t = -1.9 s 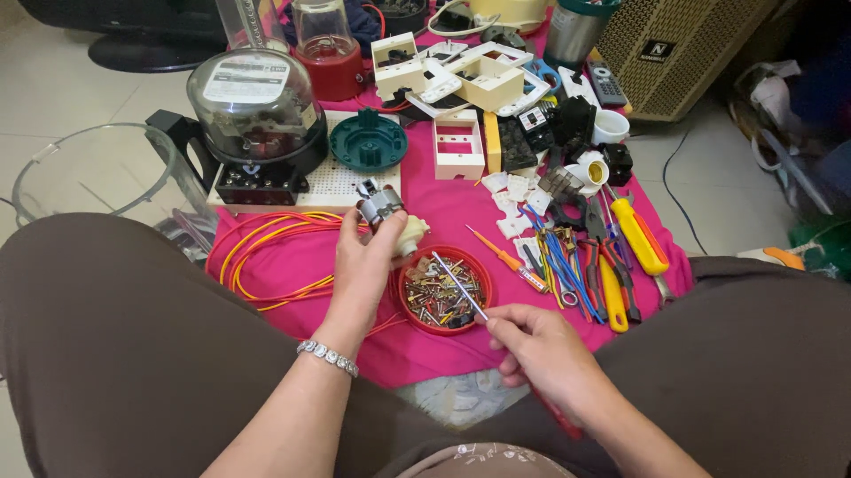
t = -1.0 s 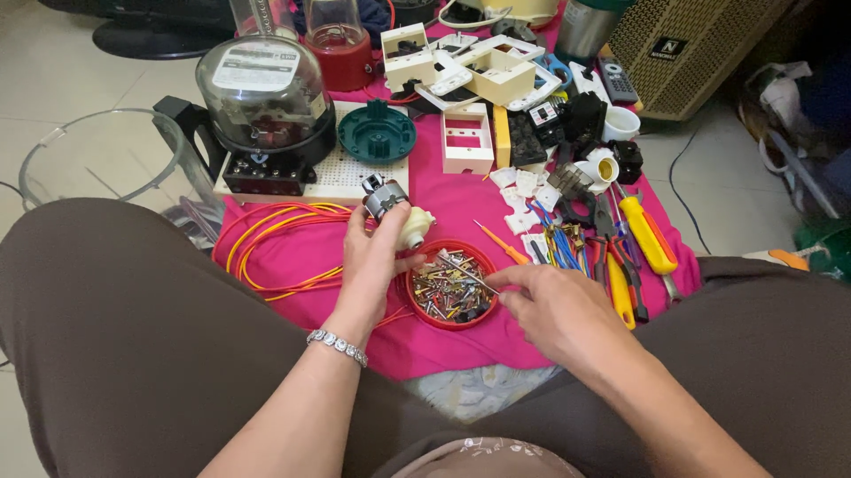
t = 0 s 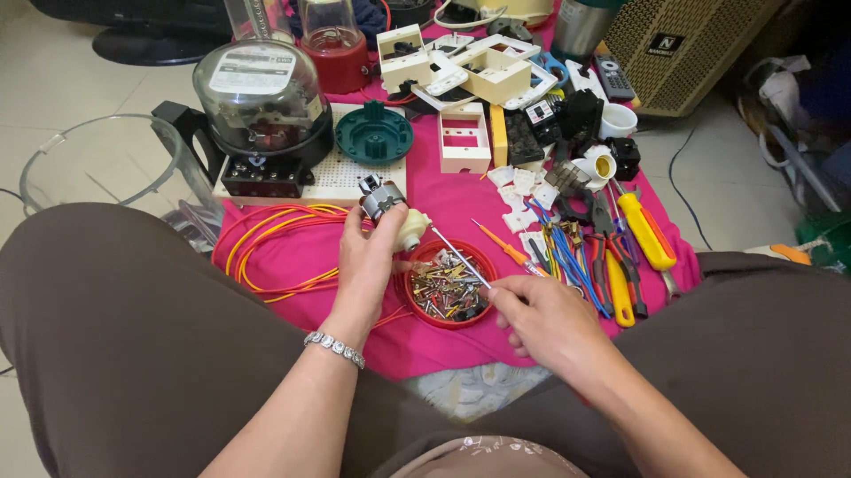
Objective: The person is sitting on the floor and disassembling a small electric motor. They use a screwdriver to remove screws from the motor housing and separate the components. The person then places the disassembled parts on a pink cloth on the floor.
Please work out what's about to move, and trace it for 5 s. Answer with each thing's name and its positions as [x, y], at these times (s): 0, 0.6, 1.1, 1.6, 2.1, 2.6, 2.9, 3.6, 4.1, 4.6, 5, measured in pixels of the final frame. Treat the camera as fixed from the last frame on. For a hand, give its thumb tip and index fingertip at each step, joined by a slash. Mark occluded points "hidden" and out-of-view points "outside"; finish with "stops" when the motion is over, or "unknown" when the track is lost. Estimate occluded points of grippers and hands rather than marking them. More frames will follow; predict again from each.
small electric motor: [384, 202] [386, 204] [387, 204] [379, 201] [359, 200] [361, 203] [359, 207] [366, 209] stops
red-handled screwdriver: [507, 308] [506, 313] [510, 311] [507, 310] [496, 307] [501, 311] [494, 303] [497, 305] [492, 311] [491, 317] [497, 304]
cream plastic gear cover: [412, 230] [414, 232] [415, 233] [407, 229] [389, 221] [394, 217] [392, 225] [395, 233] stops
left hand: [403, 205]/[373, 205] [403, 207]/[373, 206] [409, 211]/[370, 204] [398, 203]/[365, 201] [375, 178]/[370, 187] [378, 195]/[354, 201] [370, 181]/[344, 209] [382, 191]/[361, 203] [377, 201]/[370, 200] [384, 204]/[369, 198] [385, 202]/[371, 196]
right hand: [498, 300]/[490, 301] [495, 299]/[487, 304] [499, 299]/[492, 297] [495, 296]/[488, 297] [485, 311]/[474, 293] [487, 298]/[478, 282] [483, 302]/[482, 294] [489, 297]/[481, 293] [482, 292]/[459, 299] [476, 298]/[451, 291] [479, 294]/[481, 288]

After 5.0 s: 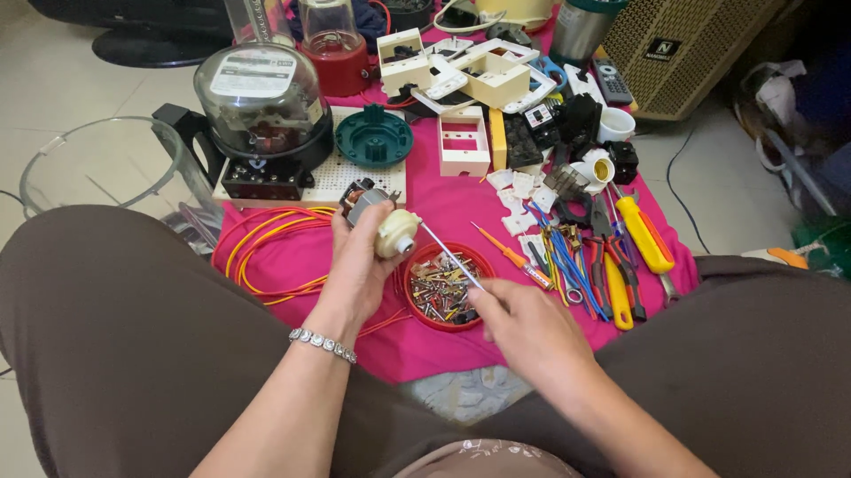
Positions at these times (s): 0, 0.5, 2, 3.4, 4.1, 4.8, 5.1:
red-handled screwdriver: [496, 307] [497, 315] [487, 330] [510, 317] [506, 319] [510, 311] [514, 309]
left hand: [384, 205]/[369, 198] [388, 211]/[378, 204] [379, 203]/[376, 204] [394, 212]/[378, 203] [396, 215]/[380, 205] [409, 210]/[368, 204] [404, 208]/[361, 200]
right hand: [478, 296]/[480, 291] [487, 308]/[483, 312] [488, 314]/[447, 312] [509, 315]/[494, 323] [494, 317]/[492, 324] [503, 306]/[496, 299] [502, 303]/[496, 294]

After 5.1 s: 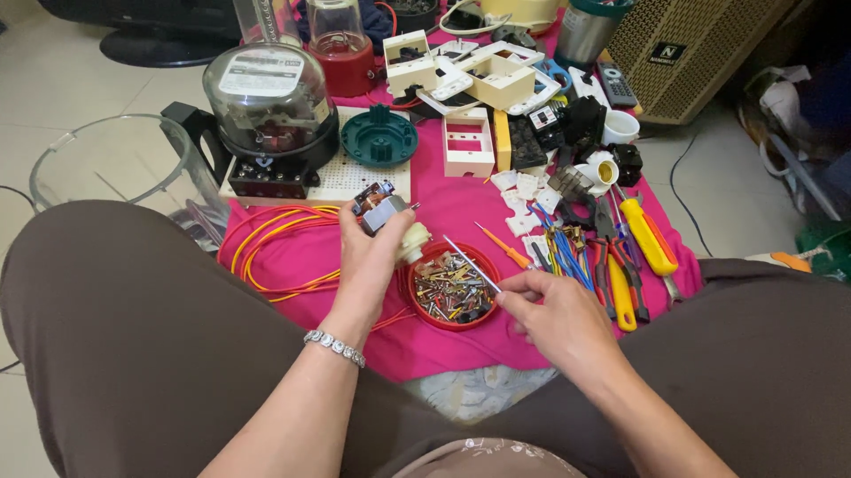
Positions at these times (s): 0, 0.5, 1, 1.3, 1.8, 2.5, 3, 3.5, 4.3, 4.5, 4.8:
small electric motor: [382, 212] [380, 210] [384, 212] [383, 211] [385, 211] [382, 211] [392, 208] [396, 208] [385, 191] [370, 197] [365, 202]
red-handled screwdriver: [517, 311] [509, 309] [508, 312] [512, 306] [515, 311] [514, 305] [510, 305] [524, 308] [519, 299] [510, 299] [503, 297]
cream plastic gear cover: [414, 243] [411, 240] [414, 242] [413, 242] [416, 243] [413, 242] [417, 242] [422, 244] [406, 213] [392, 216] [382, 226]
left hand: [409, 209]/[365, 200] [403, 205]/[364, 204] [413, 206]/[373, 201] [414, 206]/[372, 201] [423, 210]/[373, 196] [413, 207]/[366, 198] [419, 203]/[390, 198] [423, 203]/[389, 198] [371, 178]/[396, 192] [347, 184]/[369, 194] [355, 185]/[373, 189]
right hand: [505, 304]/[499, 296] [500, 304]/[494, 296] [490, 302]/[489, 301] [500, 300]/[496, 293] [496, 306]/[493, 295] [498, 303]/[491, 300] [499, 302]/[492, 297] [509, 308]/[505, 303] [507, 290]/[497, 274] [505, 310]/[496, 290] [502, 303]/[488, 292]

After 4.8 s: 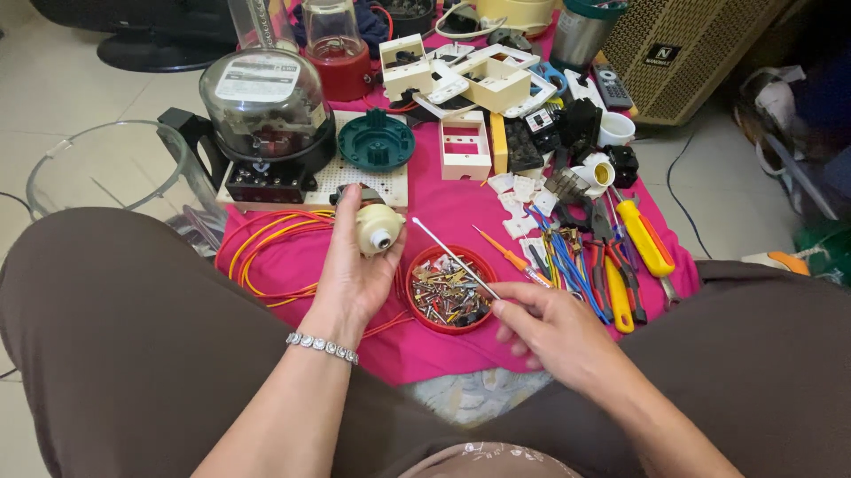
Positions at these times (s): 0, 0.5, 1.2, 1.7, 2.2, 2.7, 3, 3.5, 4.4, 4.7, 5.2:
small electric motor: [362, 207] [358, 212] [365, 215] [365, 215] [365, 210] [366, 210] [363, 213] [365, 214] [372, 215] stops
red-handled screwdriver: [501, 301] [504, 309] [502, 308] [503, 309] [504, 318] [497, 317] [501, 310] [508, 318] [497, 319] [496, 320] [495, 335]
cream plastic gear cover: [379, 231] [393, 224] [396, 234] [395, 234] [393, 233] [394, 235] [392, 235] [395, 238] [401, 242] [402, 245] [408, 245]
left hand: [352, 190]/[370, 194] [370, 197]/[377, 198] [382, 203]/[359, 202] [385, 204]/[357, 202] [381, 202]/[358, 191] [383, 205]/[359, 190] [381, 204]/[364, 202] [390, 207]/[359, 193] [400, 214]/[363, 193] [402, 217]/[363, 195] [408, 220]/[371, 192]
right hand: [500, 308]/[486, 297] [493, 320]/[480, 290] [502, 317]/[483, 286] [504, 318]/[485, 288] [525, 306]/[475, 293] [496, 327]/[474, 295] [493, 327]/[480, 284] [499, 339]/[491, 311] [501, 325]/[478, 323] [498, 332]/[487, 327] [491, 313]/[456, 323]

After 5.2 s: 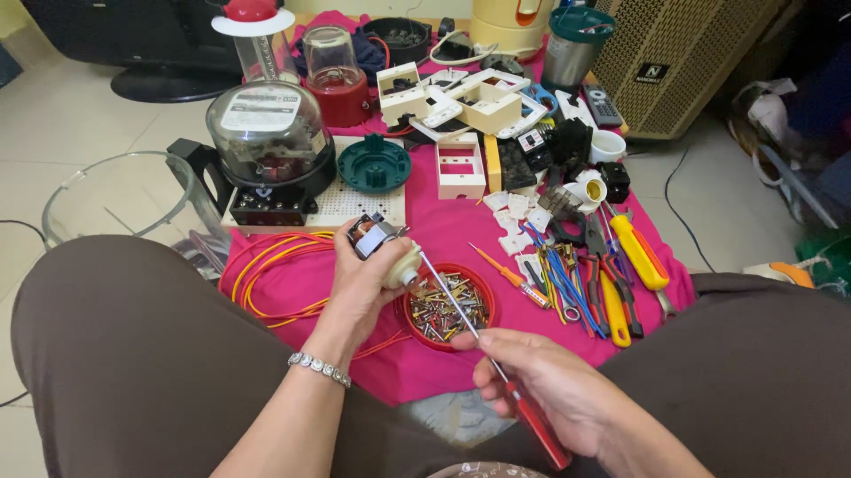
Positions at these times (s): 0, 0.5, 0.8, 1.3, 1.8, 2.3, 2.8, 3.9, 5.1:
left hand: [402, 245]/[367, 218] [403, 244]/[364, 218] [406, 249]/[365, 218] [407, 249]/[365, 217] [407, 250]/[367, 219] [407, 251]/[366, 219] [409, 253]/[366, 219] [414, 252]/[368, 215] [421, 248]/[366, 219]
right hand: [486, 334]/[453, 345] [491, 337]/[472, 326] [491, 337]/[470, 349] [489, 319]/[462, 338] [482, 330]/[473, 331] [479, 331]/[474, 335] [478, 325]/[472, 334] [465, 313]/[462, 316] [455, 308]/[460, 296]

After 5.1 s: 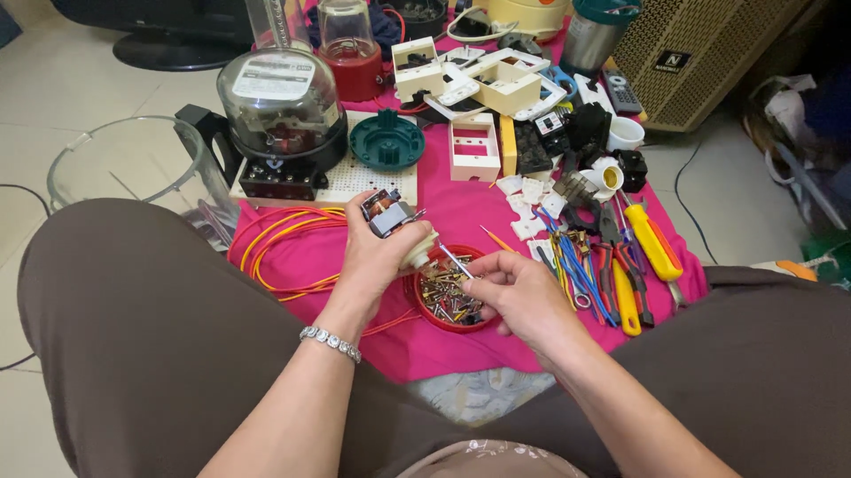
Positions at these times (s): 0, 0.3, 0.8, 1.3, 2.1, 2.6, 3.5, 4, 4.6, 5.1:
small electric motor: [390, 216] [387, 216] [384, 213] [381, 210] [381, 210] [378, 210] [374, 214] [377, 214] [379, 202] [376, 213]
cream plastic gear cover: [420, 250] [418, 249] [416, 244] [415, 240] [413, 240] [412, 240] [404, 233] [411, 234] [424, 233] [444, 225]
small metal screw: hidden hidden hidden hidden hidden [458, 240] [498, 216] hidden hidden hidden
left hand: [434, 222]/[378, 192] [428, 222]/[374, 193] [424, 218]/[368, 193] [420, 213]/[363, 190] [419, 212]/[363, 190] [420, 213]/[362, 190] [388, 191]/[364, 200] [395, 196]/[362, 194] [405, 192]/[359, 177] [341, 180]/[369, 194]
right hand: [465, 286]/[469, 274] [472, 294]/[473, 279] [476, 287]/[439, 249] [464, 286]/[441, 257] [450, 262]/[446, 254] [452, 255]/[445, 256] [502, 232]/[489, 200] [403, 236]/[427, 221] [410, 233]/[420, 218] [445, 236]/[446, 194]

